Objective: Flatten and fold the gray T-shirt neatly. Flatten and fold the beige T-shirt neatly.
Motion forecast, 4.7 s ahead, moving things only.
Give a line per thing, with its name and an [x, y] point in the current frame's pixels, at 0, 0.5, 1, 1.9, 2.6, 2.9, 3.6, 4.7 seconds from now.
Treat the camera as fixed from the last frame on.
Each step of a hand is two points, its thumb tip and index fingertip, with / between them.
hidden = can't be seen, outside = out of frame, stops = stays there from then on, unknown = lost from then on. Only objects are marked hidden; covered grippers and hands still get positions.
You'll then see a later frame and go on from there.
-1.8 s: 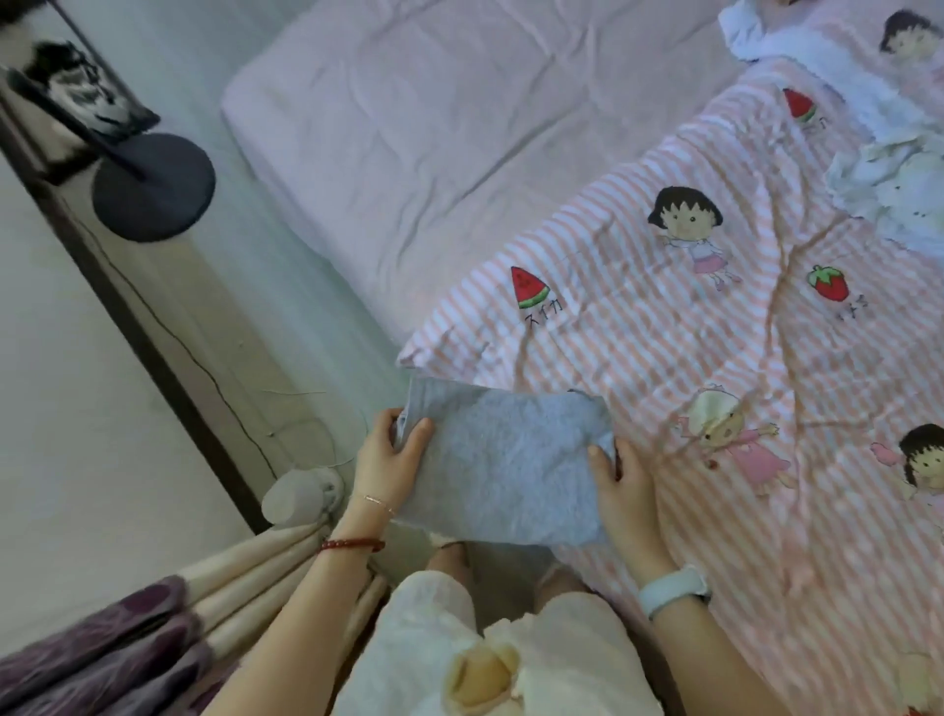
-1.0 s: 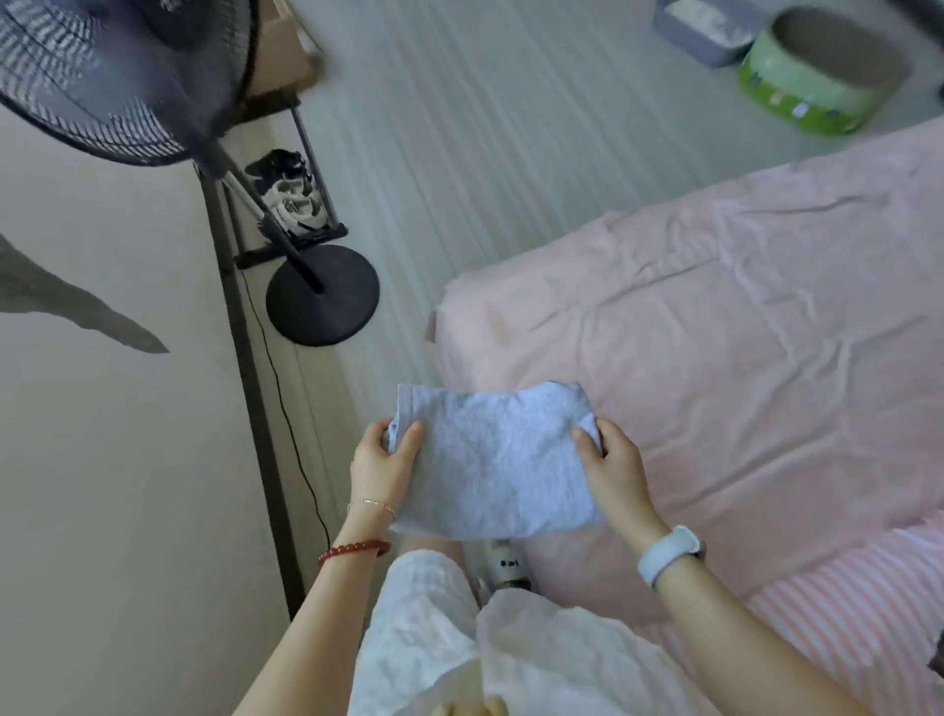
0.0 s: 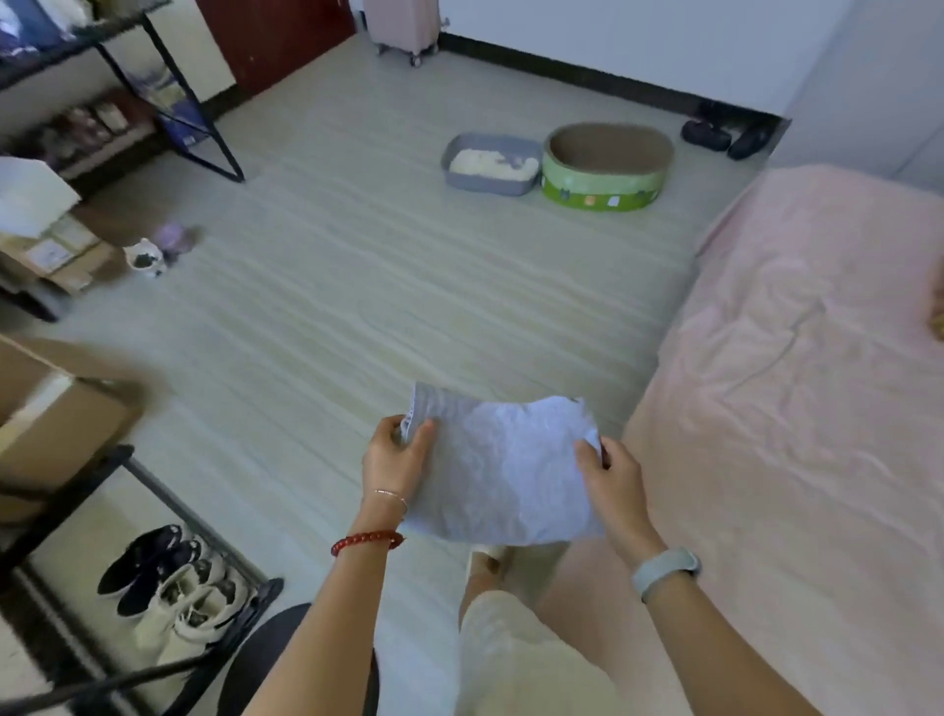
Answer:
folded gray T-shirt: [501, 468] [612, 258] [773, 164] outside outside outside stops
left hand: [430, 414]/[414, 414] [581, 194]/[567, 201] [783, 104]/[775, 107] outside outside outside [807, 0]/[809, 3] outside
right hand: [578, 443]/[590, 465] [688, 245]/[681, 267] [837, 176]/[824, 179] outside outside outside [856, 57]/[853, 69] outside

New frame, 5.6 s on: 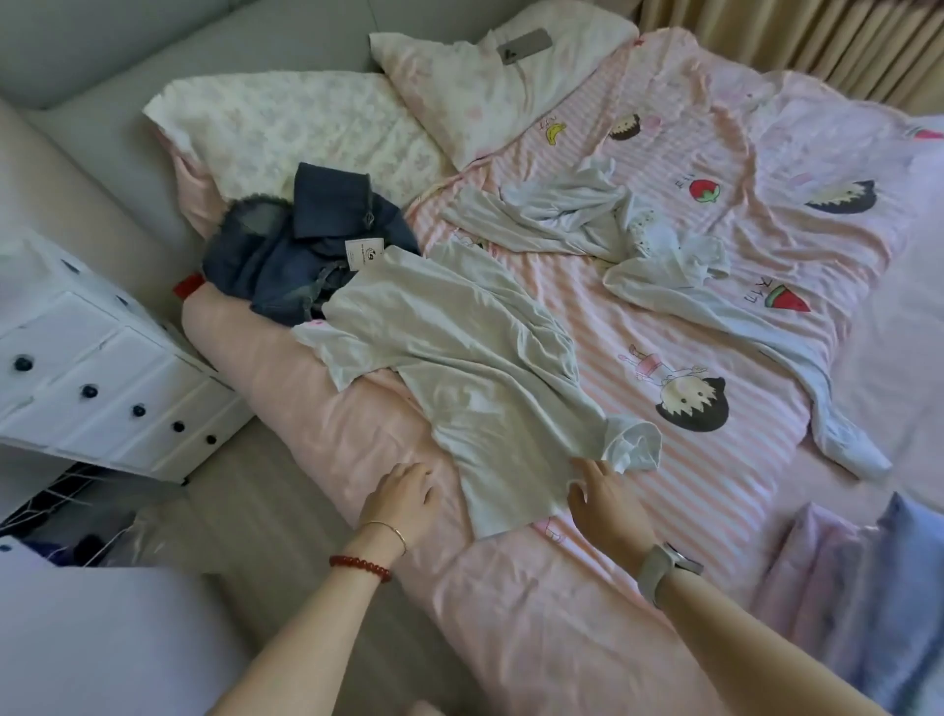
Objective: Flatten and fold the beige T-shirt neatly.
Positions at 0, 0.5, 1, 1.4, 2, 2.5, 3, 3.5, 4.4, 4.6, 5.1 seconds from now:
beige T-shirt with pink paw print and tag: [479, 369] [479, 369] [465, 378] [491, 392] [477, 404] [508, 433] [536, 490] [494, 415] [564, 392] [570, 392] [567, 401]
left hand: [430, 484]/[430, 474] [405, 308]/[390, 283] [395, 290]/[386, 288] [372, 334]/[384, 344] [437, 335]/[468, 313] [433, 358]/[456, 362] [402, 99]/[392, 145] [472, 16]/[470, 12] [456, 425]/[434, 425] [446, 445]/[443, 448] [436, 438]/[436, 432]
right hand: [575, 482]/[571, 455] [496, 323]/[513, 295] [453, 321]/[462, 333] [428, 344]/[445, 344] [504, 365]/[497, 362] [607, 446]/[610, 454] unknown

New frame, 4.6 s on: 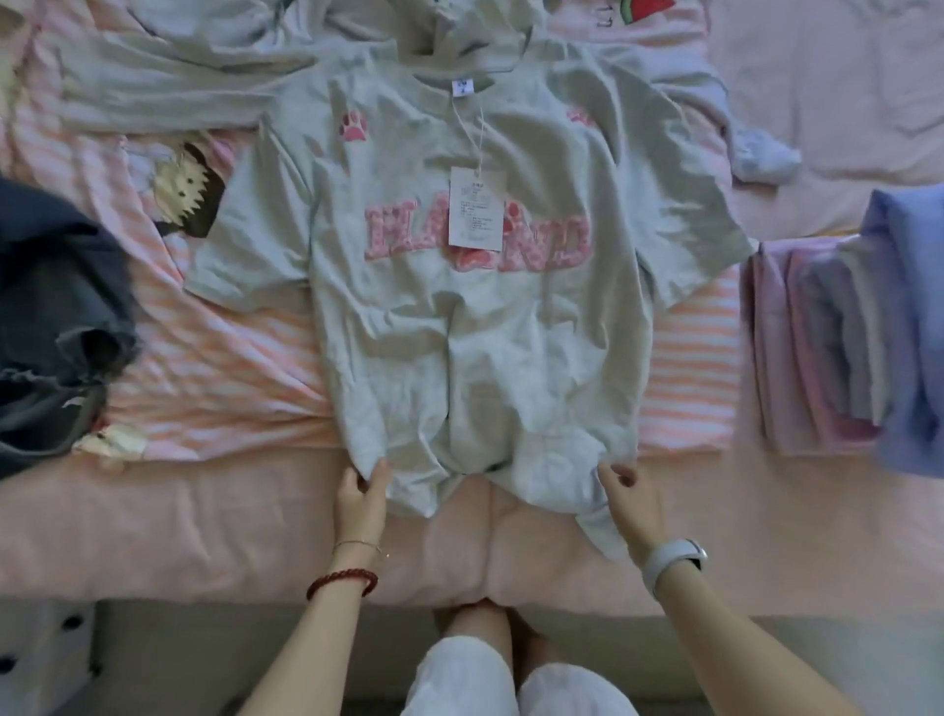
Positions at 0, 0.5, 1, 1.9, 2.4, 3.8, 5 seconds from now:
beige T-shirt with pink paw print and tag: [479, 288] [504, 317] [505, 349] [497, 348] [497, 348] [469, 307] [511, 325]
left hand: [385, 460]/[383, 463] [377, 487]/[367, 471] [385, 544]/[334, 542] [431, 629]/[428, 582] [297, 356]/[284, 332] [178, 246]/[122, 245] [330, 145]/[318, 85]
right hand: [592, 463]/[597, 480] [697, 478]/[693, 486] [637, 532]/[633, 477] [579, 629]/[565, 601] [424, 386]/[410, 342] [279, 239]/[264, 225] [423, 266]/[440, 226]

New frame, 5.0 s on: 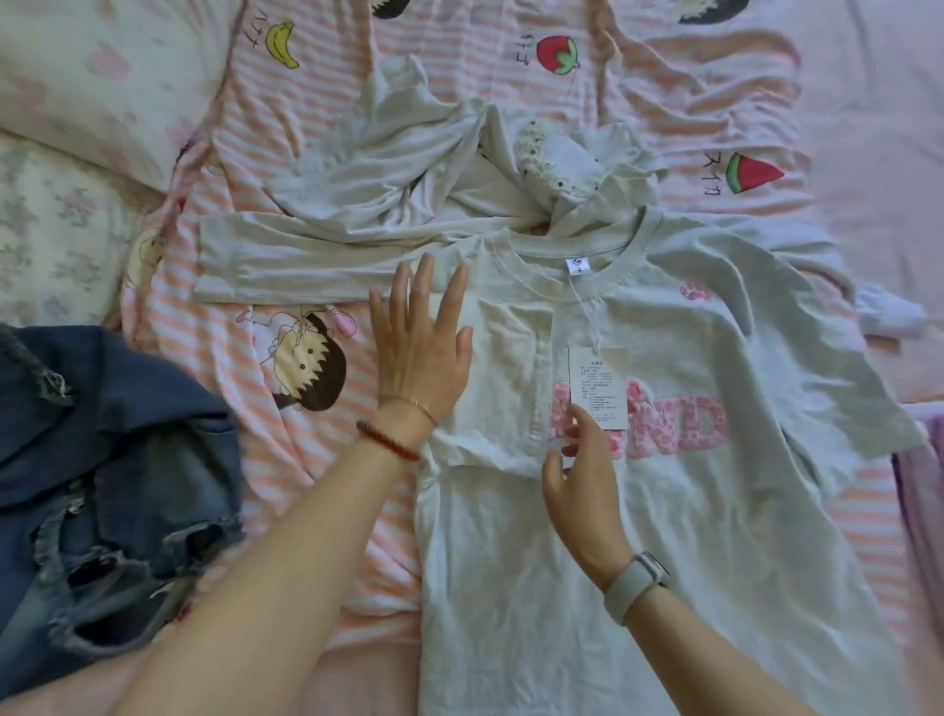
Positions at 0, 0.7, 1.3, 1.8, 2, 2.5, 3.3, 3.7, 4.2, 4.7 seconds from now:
beige T-shirt with pink paw print and tag: [642, 509] [617, 494] [608, 486] [613, 485] [618, 491] [617, 485] [618, 486] [610, 509] [635, 497] [683, 486]
left hand: [463, 333]/[455, 276] [527, 377]/[507, 345] [502, 391]/[465, 319] [516, 376]/[491, 296] [517, 373]/[492, 294] [399, 270]/[404, 298] [535, 366]/[528, 320] [725, 452]/[713, 396] [766, 413]/[770, 350] [647, 314]/[660, 340]
right hand: [552, 451]/[566, 405] [667, 419]/[657, 386] [561, 290]/[559, 297] [565, 344]/[593, 315] [562, 393]/[579, 333] [548, 398]/[534, 353] [607, 419]/[590, 388] [880, 412]/[904, 411] outside [816, 398]/[794, 360]

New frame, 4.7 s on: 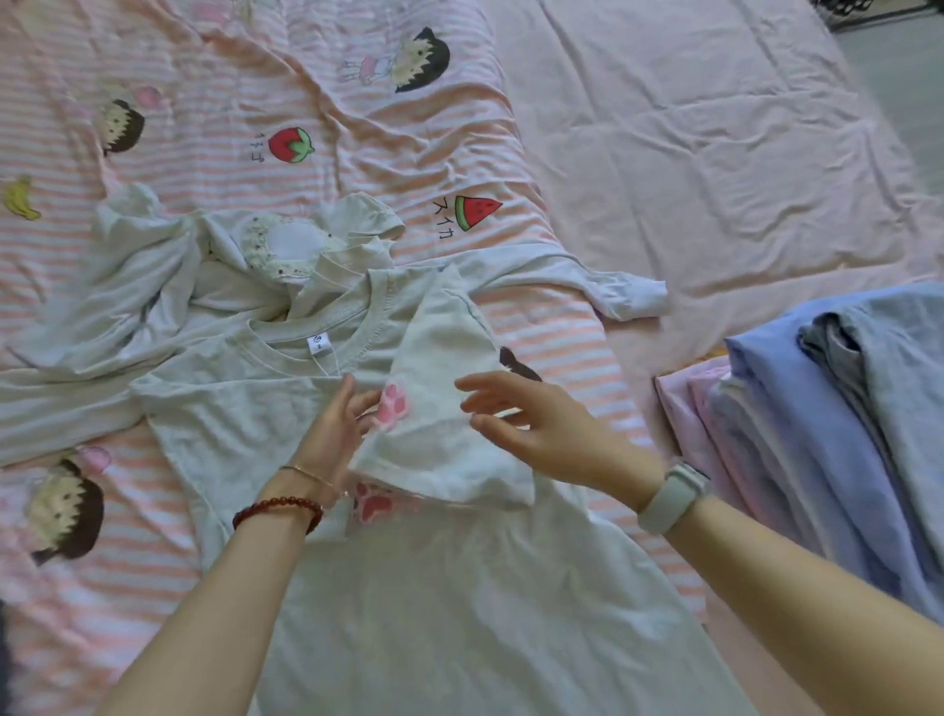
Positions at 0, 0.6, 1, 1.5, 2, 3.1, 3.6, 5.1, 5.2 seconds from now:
beige T-shirt with pink paw print and tag: [413, 531] [415, 541] [424, 531] [422, 535] [392, 543] [377, 507] [384, 504] [445, 711] [459, 697]
left hand: [362, 373]/[403, 387] [375, 419]/[363, 417] [450, 447]/[428, 397] [400, 488]/[355, 467] [340, 446]/[327, 447] [340, 439]/[316, 419] [344, 398]/[328, 402] outside outside
right hand: [472, 425]/[450, 394] [521, 426]/[545, 424] [599, 460]/[605, 463] [547, 500]/[555, 479] [469, 518]/[470, 543] [435, 285]/[433, 281] [426, 295]/[416, 266] [593, 613]/[541, 596] [625, 645]/[558, 626]

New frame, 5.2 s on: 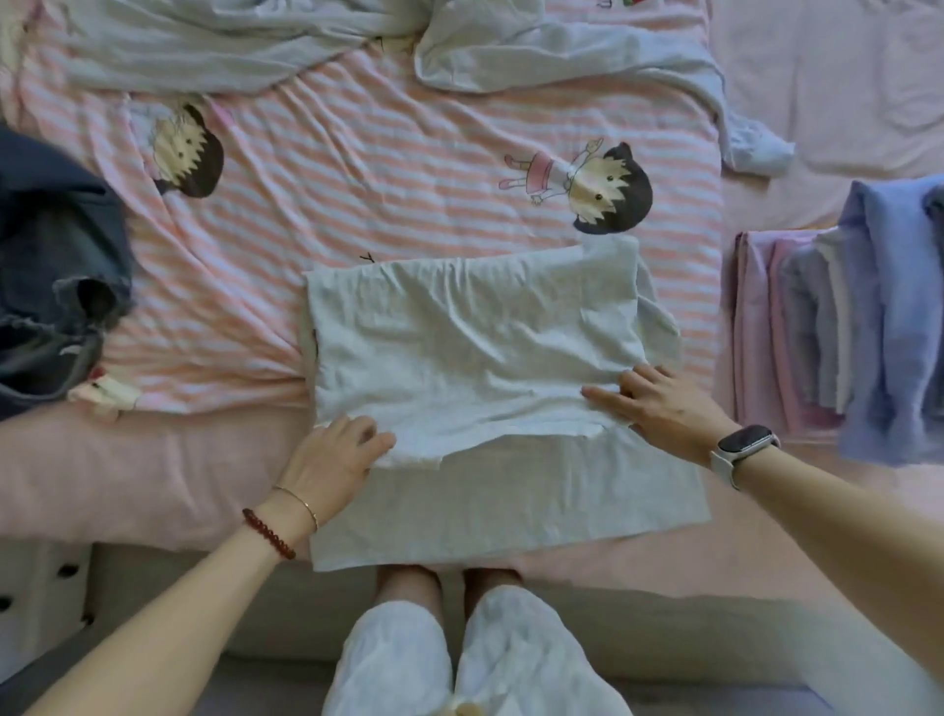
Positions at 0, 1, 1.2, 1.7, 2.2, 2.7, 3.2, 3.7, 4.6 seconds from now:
beige T-shirt with pink paw print and tag: [494, 406] [497, 387] [494, 339] [486, 215] [475, 274] [469, 280] [485, 274] [466, 270] [371, 291]
left hand: [360, 454]/[382, 439] [331, 281]/[321, 277] [304, 209]/[294, 214] [282, 149]/[271, 126] [319, 371]/[343, 348] [389, 268]/[367, 209] [396, 258]/[354, 206] [500, 314]/[487, 274] [314, 296]/[277, 277]
right hand: [634, 416]/[590, 383] [610, 245]/[602, 223] [641, 183]/[636, 161] [683, 126]/[676, 106] [641, 333]/[626, 320] [488, 258]/[479, 218] [647, 205]/[691, 170] [639, 232]/[638, 223] [423, 335]/[427, 279]

